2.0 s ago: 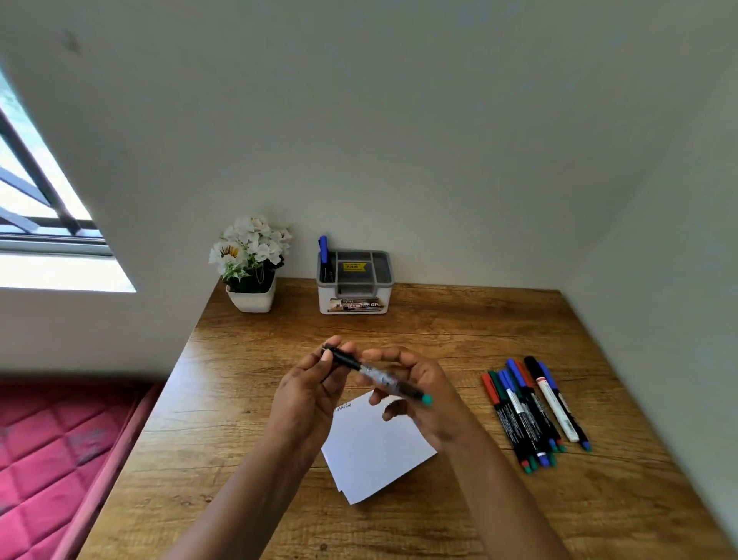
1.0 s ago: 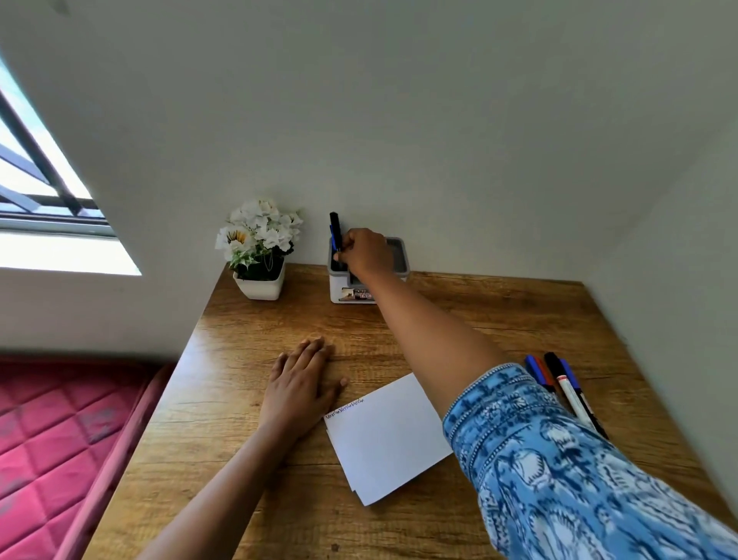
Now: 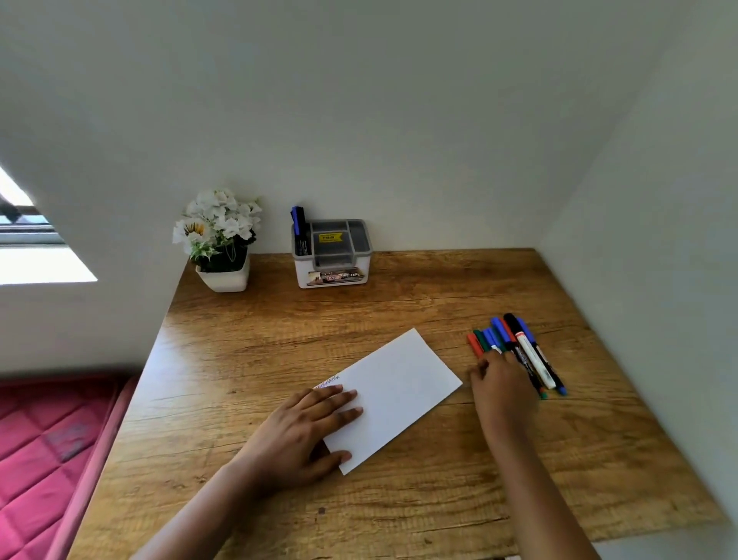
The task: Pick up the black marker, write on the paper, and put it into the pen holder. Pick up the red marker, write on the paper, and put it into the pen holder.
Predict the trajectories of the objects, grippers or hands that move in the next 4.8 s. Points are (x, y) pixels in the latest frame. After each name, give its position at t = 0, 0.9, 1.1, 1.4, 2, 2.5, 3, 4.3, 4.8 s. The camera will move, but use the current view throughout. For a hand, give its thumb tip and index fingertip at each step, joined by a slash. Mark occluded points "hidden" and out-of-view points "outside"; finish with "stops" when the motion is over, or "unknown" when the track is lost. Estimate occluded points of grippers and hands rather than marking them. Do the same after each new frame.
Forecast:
red marker: (482, 361) (356, 370) (355, 361) (365, 366) (386, 372) (380, 374) (405, 345) (366, 353) (368, 355)
left hand: (351, 449)/(363, 404) (341, 340)/(350, 331) (326, 326)/(340, 320) (325, 324)/(341, 319) (332, 332)/(345, 324) (303, 320)/(310, 318) (311, 365)/(318, 356) (344, 420)/(342, 398) (345, 420)/(343, 399)
right hand: (475, 365)/(484, 362) (344, 367)/(354, 364) (338, 358)/(348, 355) (339, 355)/(346, 355) (345, 359)/(350, 360) (347, 364)/(354, 374) (395, 340)/(378, 330) (347, 377)/(347, 375) (349, 378)/(348, 377)

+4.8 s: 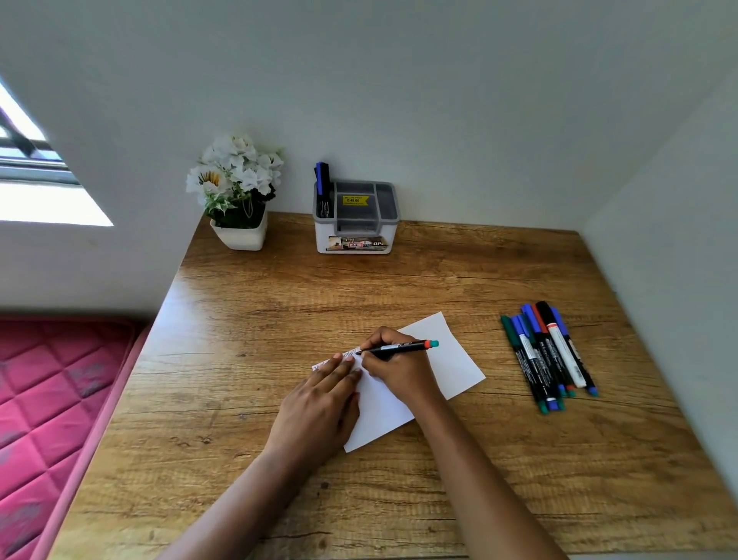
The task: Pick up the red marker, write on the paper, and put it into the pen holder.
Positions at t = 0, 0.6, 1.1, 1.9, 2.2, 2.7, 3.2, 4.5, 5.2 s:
red marker: (398, 348) (400, 348) (400, 346) (403, 347) (403, 347) (428, 334) (432, 326) (388, 317) (356, 167)
left hand: (355, 397)/(354, 374) (355, 395)/(354, 370) (355, 395)/(354, 373) (354, 395)/(353, 372) (355, 396)/(354, 372) (352, 395)/(356, 373) (336, 326)/(339, 320) (332, 280)/(349, 262) (358, 365)/(332, 306)
right hand: (363, 354)/(362, 352) (363, 353)/(365, 351) (365, 350)/(368, 348) (367, 350)/(370, 349) (368, 349)/(372, 349) (383, 335)/(384, 333) (388, 319)/(387, 309) (384, 319)/(379, 304) (348, 176)/(352, 167)

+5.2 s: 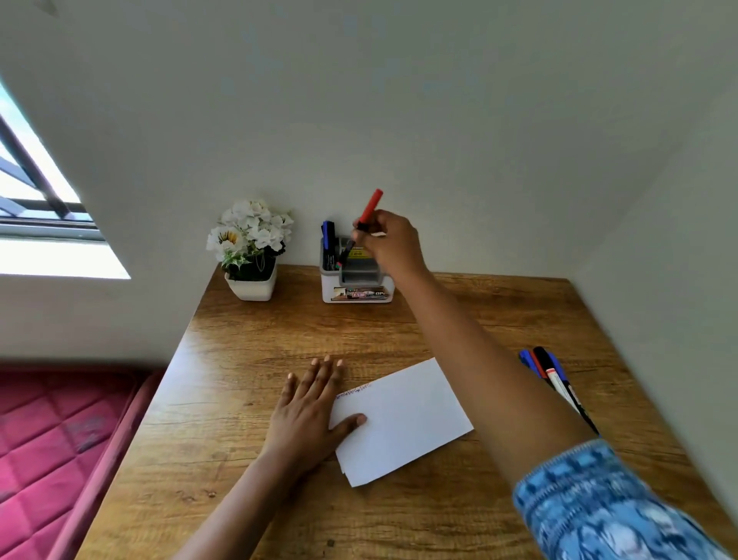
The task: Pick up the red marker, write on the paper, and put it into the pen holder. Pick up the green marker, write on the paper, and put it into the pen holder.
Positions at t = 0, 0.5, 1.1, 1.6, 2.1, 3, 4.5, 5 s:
red marker: (360, 227) (324, 246) stops
green marker: hidden hidden hidden (518, 396) (439, 382) (395, 383) (424, 411) (422, 409)
white paper: (397, 420) (397, 420) (397, 420) (413, 452) stops
left hand: (363, 412)/(337, 354) (362, 405)/(335, 352) (363, 420)/(348, 362) (365, 446)/(364, 397) (382, 371)/(375, 349) (373, 341)/(388, 342) (364, 450)/(367, 428) (374, 451)/(366, 425)
right hand: (353, 234)/(356, 226) (328, 251)/(335, 242) (482, 373)/(487, 368) (511, 391)/(523, 391) (424, 378)/(436, 376) (384, 372)/(395, 379) (389, 408)/(389, 404) (385, 413)/(386, 412)

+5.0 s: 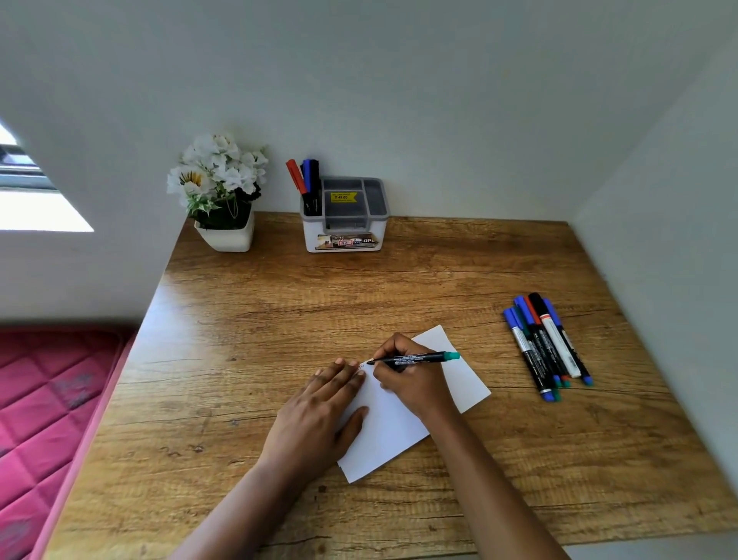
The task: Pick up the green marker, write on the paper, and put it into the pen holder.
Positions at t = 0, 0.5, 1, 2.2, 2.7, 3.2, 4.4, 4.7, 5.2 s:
green marker: (413, 359) (411, 357) (413, 356) (418, 354) (419, 355) (444, 344) (451, 293) (453, 291) (433, 288)
left hand: (364, 402)/(355, 376) (365, 404)/(357, 373) (365, 407)/(358, 370) (365, 406)/(361, 369) (365, 403)/(360, 371) (351, 400)/(361, 372) (336, 282)/(345, 261) (339, 280)/(352, 259) (341, 273)/(357, 253)
right hand: (375, 364)/(376, 364) (374, 365)/(376, 364) (374, 365)/(376, 362) (378, 361)/(381, 360) (381, 359)/(386, 360) (397, 344)/(398, 346) (422, 282)/(423, 282) (422, 280)/(422, 282) (402, 282)/(405, 277)

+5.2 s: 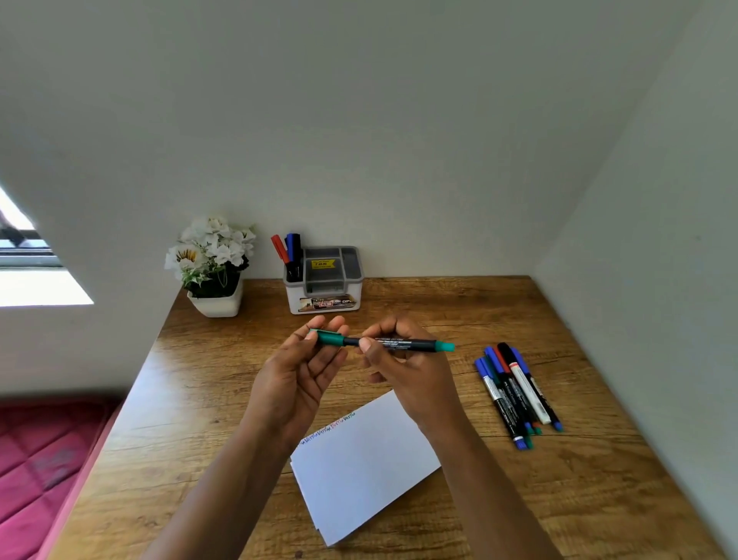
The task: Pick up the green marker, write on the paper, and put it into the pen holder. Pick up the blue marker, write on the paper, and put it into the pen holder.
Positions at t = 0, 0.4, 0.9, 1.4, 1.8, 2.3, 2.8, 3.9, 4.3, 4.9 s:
green marker: (390, 343) (383, 356) (366, 351) (297, 238) (291, 245) stops
blue marker with white and black barrel: (500, 403) (500, 403) (500, 403) (500, 403) (500, 403) (500, 403) (495, 396) (354, 394) (386, 440) (428, 405)
left hand: (313, 333)/(327, 315) (329, 349)/(342, 327) (335, 378)/(327, 347) (330, 417)/(308, 365) (330, 416)/(309, 366) (329, 420)/(309, 367) (336, 432)/(310, 370) (332, 347)/(346, 343) (255, 324)/(268, 322) (351, 463)/(361, 447)
right hand: (362, 338)/(365, 334) (351, 356)/(359, 350) (359, 353)/(358, 335) (293, 245)/(298, 239) (300, 263)/(305, 255) (360, 347)/(357, 338) (487, 392)/(501, 377) (345, 389)/(353, 386) (365, 409)/(367, 412) (397, 396)/(399, 402)

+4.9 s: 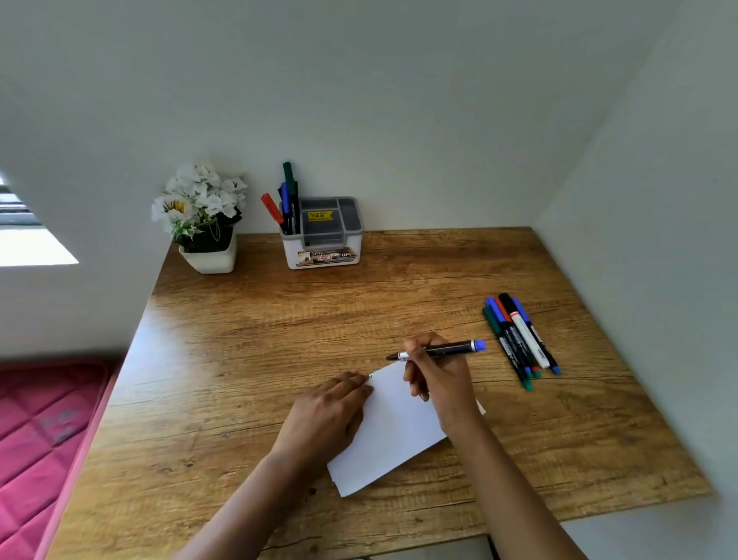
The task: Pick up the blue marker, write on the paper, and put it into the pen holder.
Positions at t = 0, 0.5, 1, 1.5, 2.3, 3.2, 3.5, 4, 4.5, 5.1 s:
blue marker with white and black barrel: (437, 351) (413, 366) (411, 364) (412, 365) (417, 361) (420, 361) (422, 361) (438, 339) (419, 344) (431, 327)
left hand: (359, 409)/(367, 394) (361, 413)/(369, 395) (359, 411)/(369, 394) (359, 410)/(368, 394) (358, 409)/(369, 394) (359, 408)/(368, 394) (359, 408)/(371, 392) (330, 327)/(339, 324) (336, 302)/(351, 299) (341, 310)/(357, 299)
right hand: (404, 344)/(405, 351) (386, 372)/(388, 372) (386, 371)/(387, 371) (388, 374)/(389, 374) (394, 367)/(395, 368) (398, 365)/(399, 370) (399, 365)/(401, 371) (401, 335)/(410, 336) (384, 338)/(385, 331) (397, 311)/(386, 324)

